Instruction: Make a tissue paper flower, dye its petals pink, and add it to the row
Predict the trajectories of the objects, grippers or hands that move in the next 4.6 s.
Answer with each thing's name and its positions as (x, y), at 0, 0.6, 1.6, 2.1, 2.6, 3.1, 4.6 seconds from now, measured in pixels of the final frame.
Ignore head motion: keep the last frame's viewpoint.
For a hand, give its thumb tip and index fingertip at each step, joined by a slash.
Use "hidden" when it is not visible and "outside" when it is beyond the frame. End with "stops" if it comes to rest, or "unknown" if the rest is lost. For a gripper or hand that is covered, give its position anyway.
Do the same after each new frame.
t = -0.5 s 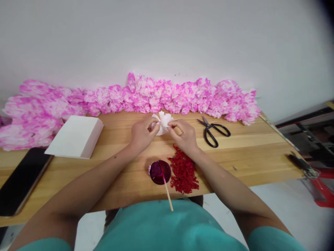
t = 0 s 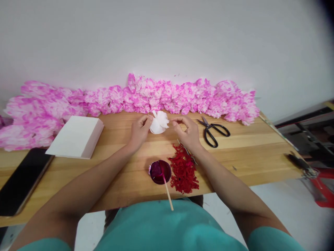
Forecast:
white tissue paper flower: (159, 122) (168, 120) (172, 116) (170, 118) (166, 120) (164, 117) (163, 125)
left hand: (154, 116)/(151, 126) (153, 116)/(153, 124) (161, 122)/(161, 125) (164, 127)/(163, 128) (168, 130)/(168, 127) (160, 127)/(161, 124) (161, 125)/(159, 128)
right hand: (173, 123)/(171, 123) (174, 121)/(173, 124) (178, 117)/(178, 119) (175, 118)/(175, 120) (174, 120)/(173, 123) (170, 123)/(169, 123) (167, 128)/(165, 127)

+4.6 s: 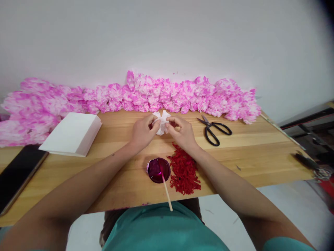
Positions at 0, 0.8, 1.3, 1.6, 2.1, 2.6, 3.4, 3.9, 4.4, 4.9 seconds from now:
white tissue paper flower: (162, 122) (163, 121) (163, 122) (164, 120) (167, 118) (169, 116) (165, 117) (167, 116) stops
left hand: (159, 121)/(158, 125) (160, 122)/(157, 121) (158, 117)/(157, 125) (153, 110)/(151, 122) (162, 124)/(160, 126) (163, 121)/(156, 133) (165, 125)/(162, 128) (160, 122)/(158, 125) (163, 126)/(161, 128) (153, 114)/(154, 119)
right hand: (166, 124)/(164, 123) (168, 123)/(166, 124) (166, 123)/(166, 125) (170, 120)/(171, 122) (172, 118)/(173, 120) (175, 115)/(176, 120) (171, 119)/(171, 120) (175, 116)/(175, 119) (174, 117)/(173, 118) (174, 117)/(174, 116)

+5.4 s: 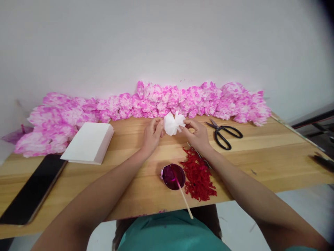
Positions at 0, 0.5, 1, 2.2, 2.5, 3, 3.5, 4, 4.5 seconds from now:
white tissue paper flower: (174, 123) (173, 124) (173, 114) (169, 119) (170, 120) (171, 126) (171, 126) (173, 129) (175, 128)
left hand: (163, 121)/(164, 123) (164, 121)/(165, 123) (151, 116)/(159, 121) (169, 129)/(172, 126) (170, 128)/(173, 128) (169, 129)/(171, 132) stops
right hand: (181, 127)/(179, 126) (180, 127)/(179, 125) (180, 116)/(180, 115) (176, 128)/(170, 125) (176, 128)/(170, 126) (176, 127)/(172, 127) (175, 128)/(170, 128) (179, 126)/(175, 126) (180, 123)/(178, 125)

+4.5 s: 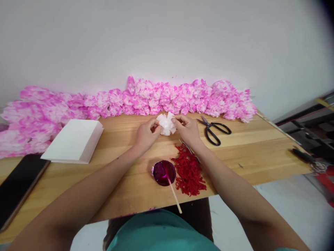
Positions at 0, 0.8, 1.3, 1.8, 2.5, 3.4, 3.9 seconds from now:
white tissue paper flower: (166, 124) (163, 120) (163, 120) (164, 120) (163, 119) stops
left hand: (161, 127)/(161, 129) (158, 119)/(158, 128) (163, 123)/(160, 133) (163, 126)/(161, 131) (161, 122)/(160, 126) (166, 125)/(164, 126) (164, 122)/(160, 123)
right hand: (172, 120)/(169, 122) (173, 119)/(171, 121) (170, 122)/(166, 124) (170, 124)/(169, 120) (177, 118)/(176, 117) (171, 122)/(169, 122) (173, 122)/(171, 120)

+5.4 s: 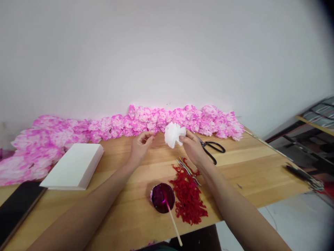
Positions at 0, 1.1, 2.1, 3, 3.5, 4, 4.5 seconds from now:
white tissue paper flower: (174, 135) (168, 146) (163, 147) (158, 140) (159, 141) stops
left hand: (154, 137)/(154, 135) (167, 150)/(166, 148) (160, 152)/(160, 151) (160, 145)/(157, 143) (160, 145)/(157, 144) (161, 147)/(160, 148) (159, 148)/(159, 147)
right hand: (179, 136)/(177, 135) (171, 144)/(171, 142) (167, 146)/(167, 146) (165, 144)/(164, 136) (174, 140)/(172, 142) (170, 142)/(169, 143) (170, 142)/(170, 143)

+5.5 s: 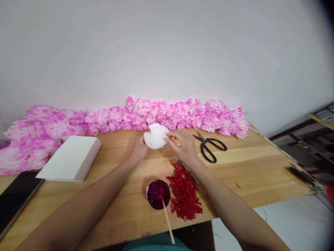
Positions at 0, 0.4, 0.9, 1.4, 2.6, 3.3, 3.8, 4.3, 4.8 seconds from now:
white tissue paper flower: (156, 137) (158, 138) (158, 139) (160, 141) (155, 136) (156, 142) (162, 142) (176, 133) (168, 140)
left hand: (160, 140)/(157, 137) (158, 142)/(157, 141) (158, 143)/(157, 144) (156, 144)/(157, 146) (157, 140)/(156, 138) unknown
right hand: (167, 139)/(166, 138) (176, 134)/(174, 136) (168, 140)/(167, 142) (169, 140)/(167, 135) (172, 138)/(170, 140) (167, 141)/(166, 144) (170, 136)/(167, 138) (172, 132)/(170, 132) (167, 138)/(165, 135)

